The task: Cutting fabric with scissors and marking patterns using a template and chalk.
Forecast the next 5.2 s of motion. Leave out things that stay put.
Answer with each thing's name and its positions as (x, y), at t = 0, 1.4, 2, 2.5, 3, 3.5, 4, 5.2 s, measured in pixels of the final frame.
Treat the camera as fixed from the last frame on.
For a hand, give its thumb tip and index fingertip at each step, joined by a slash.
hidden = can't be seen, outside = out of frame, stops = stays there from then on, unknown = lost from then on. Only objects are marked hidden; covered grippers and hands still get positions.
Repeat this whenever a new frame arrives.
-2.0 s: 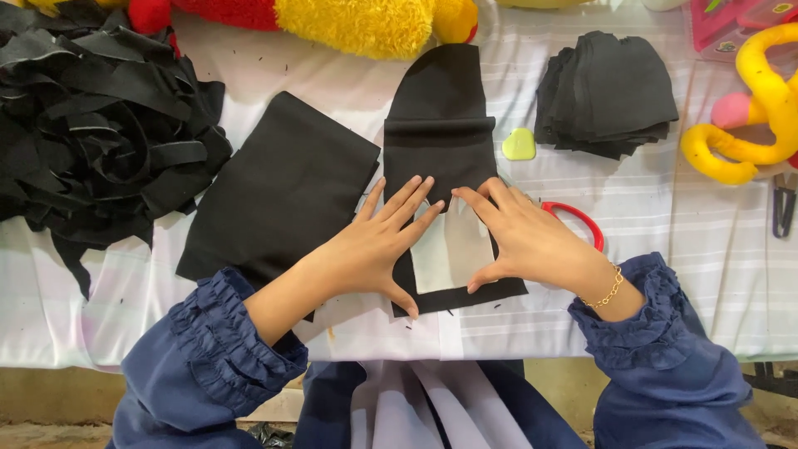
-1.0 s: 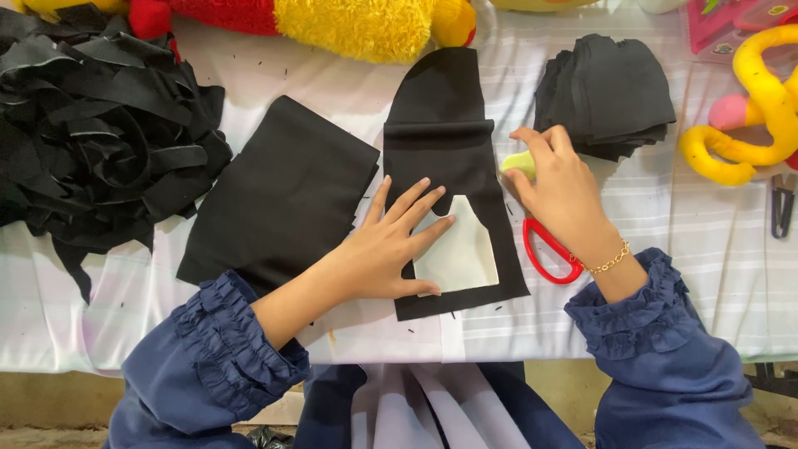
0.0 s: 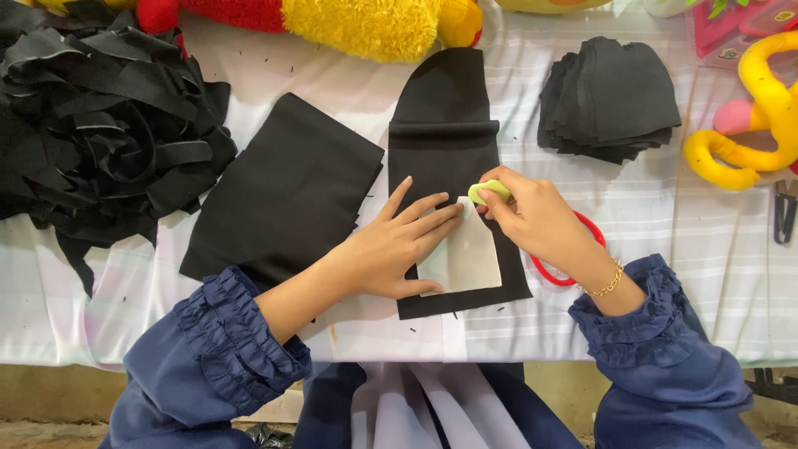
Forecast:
yellow-green tailor's chalk: (489, 192) (482, 190) (503, 221) (478, 186) (464, 193) (475, 190) (461, 200) (469, 189)
left hand: (445, 291)/(455, 222) (468, 311)/(477, 246) (474, 327)/(480, 248) (474, 330)/(486, 246) (472, 329)/(487, 245) (474, 332)/(487, 245) (475, 330)/(497, 249) (480, 313)/(497, 248)
right hand: (485, 195)/(477, 190) (476, 190)/(478, 194) (497, 222)/(497, 229) (471, 187)/(468, 179) (458, 195)/(454, 188) (469, 192)/(464, 185) (474, 196)/(460, 193) (471, 185)/(461, 177)

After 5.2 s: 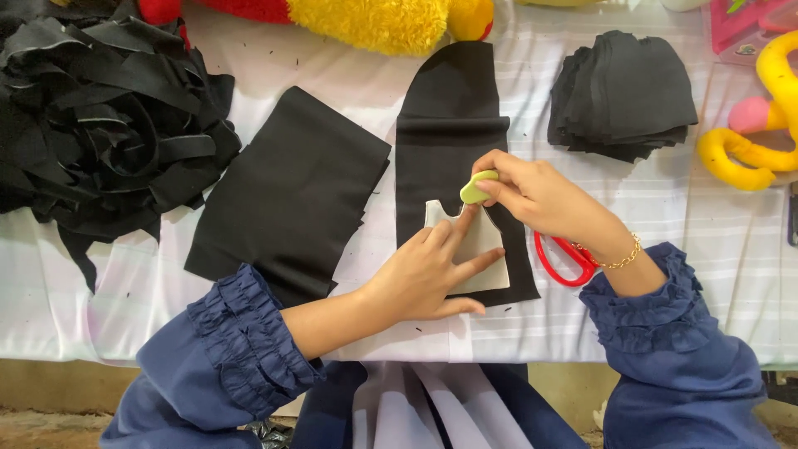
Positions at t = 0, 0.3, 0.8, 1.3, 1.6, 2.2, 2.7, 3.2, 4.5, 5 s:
yellow-green tailor's chalk: (478, 187) (478, 186) (468, 194) (461, 210) (461, 198) (451, 187) (454, 202) (439, 190) (432, 203) (425, 236)
left hand: (487, 313)/(505, 247) (476, 285)/(483, 243) (477, 287)/(476, 240) (475, 286)/(476, 239) (477, 285)/(475, 238) (477, 285)/(475, 239) (476, 285)/(474, 239) (476, 284)/(474, 240) (470, 279)/(473, 238) (473, 281)/(467, 240)
right hand: (479, 183)/(469, 174) (482, 183)/(473, 173) (472, 199)/(462, 193) (465, 208)/(457, 209) (461, 200)/(455, 195) (448, 188)/(448, 175) (454, 202)/(445, 192) (449, 197)/(439, 189) (436, 196)/(425, 198) (440, 221)/(435, 233)

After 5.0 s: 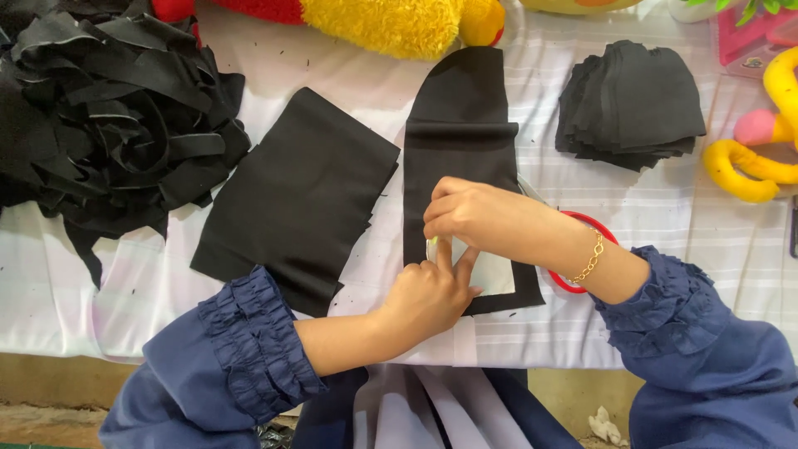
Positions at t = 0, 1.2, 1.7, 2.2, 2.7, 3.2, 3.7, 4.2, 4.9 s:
yellow-green tailor's chalk: (431, 239) (520, 220) (506, 208) (497, 216) (516, 210) (516, 224) (523, 257) (527, 265) (498, 274)
left hand: (477, 286)/(473, 245) (491, 297)/(499, 251) (486, 294)/(495, 254) (487, 294)/(495, 256) (484, 293)/(492, 258) (485, 294)/(501, 262) (486, 292)/(502, 263) (485, 293)/(502, 264) (443, 282)/(486, 261)
right hand: (447, 226)/(441, 237) (514, 212)/(514, 212) (515, 201)/(506, 198) (502, 206)/(496, 204) (520, 203)/(520, 205) (518, 221)/(521, 216) (520, 252)/(525, 248) (527, 273)/(525, 261) (501, 281)/(499, 276)

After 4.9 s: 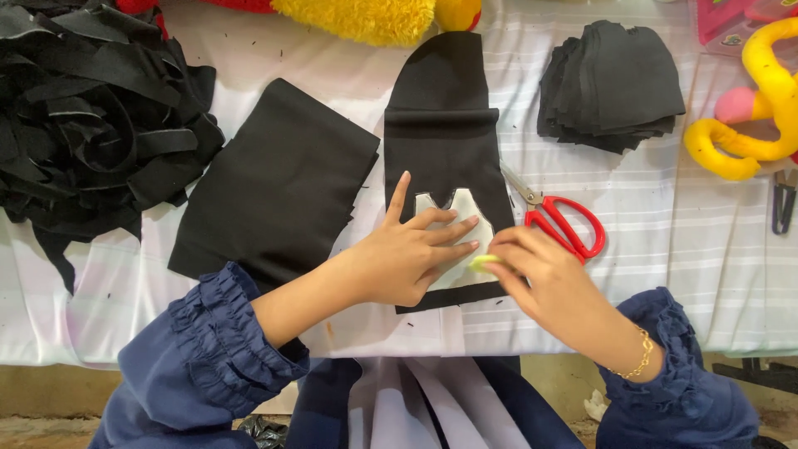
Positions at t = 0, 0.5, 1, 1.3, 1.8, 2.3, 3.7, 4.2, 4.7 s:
yellow-green tailor's chalk: (484, 262) (423, 299) (466, 290) (485, 286) (422, 298) (488, 283) (486, 285) (499, 273) (498, 270)
left hand: (429, 272)/(472, 249) (429, 280)/(472, 249) (432, 280)/(476, 248) (431, 279)/(476, 248) (433, 275)/(476, 249) (433, 278)/(476, 264) (433, 277)/(477, 264) (425, 279)/(473, 261) (462, 298)/(477, 258)
right hand: (487, 268)/(485, 264) (440, 300)/(427, 293) (498, 293)/(478, 285) (516, 288)/(496, 282) (448, 296)/(432, 289) (521, 282)/(500, 276) (511, 290)/(496, 285) (507, 280)/(495, 267) (504, 277)/(498, 269)

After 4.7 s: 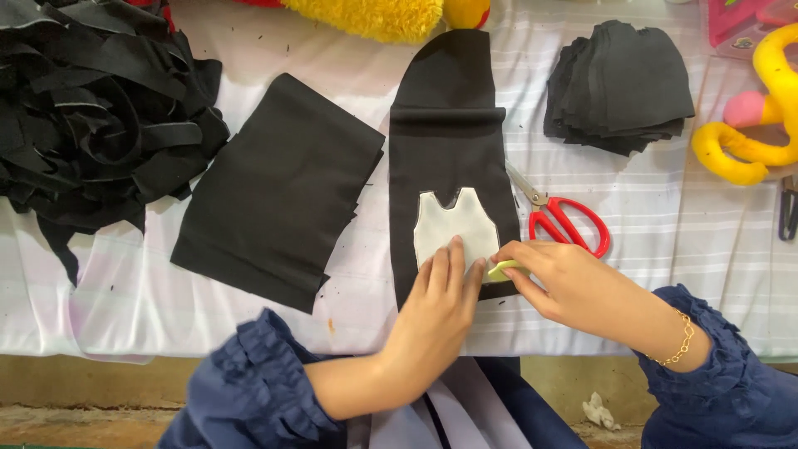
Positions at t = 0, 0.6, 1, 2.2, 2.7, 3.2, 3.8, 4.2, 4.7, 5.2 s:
yellow-green tailor's chalk: (501, 269) (450, 274) (423, 299) (470, 204) (539, 137) (555, 120) (491, 189) (450, 228) (430, 273) (430, 285)
white vest-shaped template: (458, 238) (445, 231) (456, 228) (456, 240) (483, 169) (490, 141) (461, 230) (395, 202) (386, 205) (382, 205)
long black fabric strip with curved end: (449, 162) (449, 162) (449, 162) (449, 162) (449, 162) (434, 175) (449, 158) stops
left hand: (464, 297)/(480, 257) (506, 315)/(474, 263) (513, 320)/(466, 296) (513, 319)/(480, 259) (444, 296)/(449, 251) (446, 285)/(448, 271) (430, 274)/(383, 206) (400, 256)/(407, 226) (407, 310)/(395, 219) (405, 312)/(390, 214)
right hand: (507, 276)/(500, 268) (473, 262)/(449, 269) (446, 285)/(436, 293) (467, 197)/(466, 207) (536, 125)/(530, 131) (558, 102)/(553, 111) (485, 180)/(479, 189) (448, 227)/(441, 219) (437, 273)/(425, 280) (438, 282)/(428, 288)

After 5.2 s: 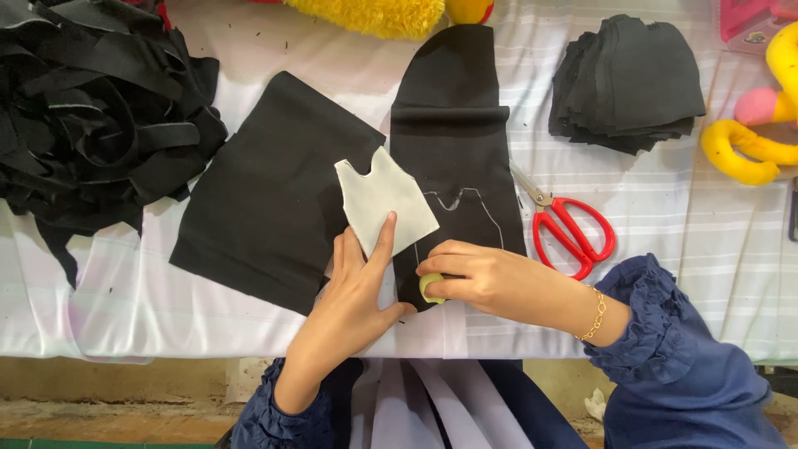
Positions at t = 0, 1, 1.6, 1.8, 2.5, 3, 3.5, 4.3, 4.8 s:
yellow-green tailor's chalk: (433, 288) (530, 154) (549, 144) (516, 182) (490, 213) (489, 211) (479, 220) (478, 225) (482, 217)
white vest-shaped template: (384, 206) (501, 122) (518, 111) (480, 179) (462, 211) stops
long black fabric strip with curved end: (451, 162) (452, 181) (466, 236) (466, 244) (463, 260) stops
left hand: (407, 315)/(392, 216) (457, 302)/(468, 269) (484, 410)/(475, 382) (470, 418)/(464, 388) (430, 239)/(442, 193) (433, 250)/(439, 201) (432, 248)/(441, 207) (420, 220)/(404, 204) (448, 228)/(462, 193)
right hand: (441, 285)/(430, 291) (533, 158)/(526, 145) (549, 145)/(543, 133) (514, 182)/(508, 179) (492, 215)/(493, 205) (493, 214)/(490, 205) (475, 220)/(480, 220) (469, 227)/(476, 224) (479, 215)/(486, 212)

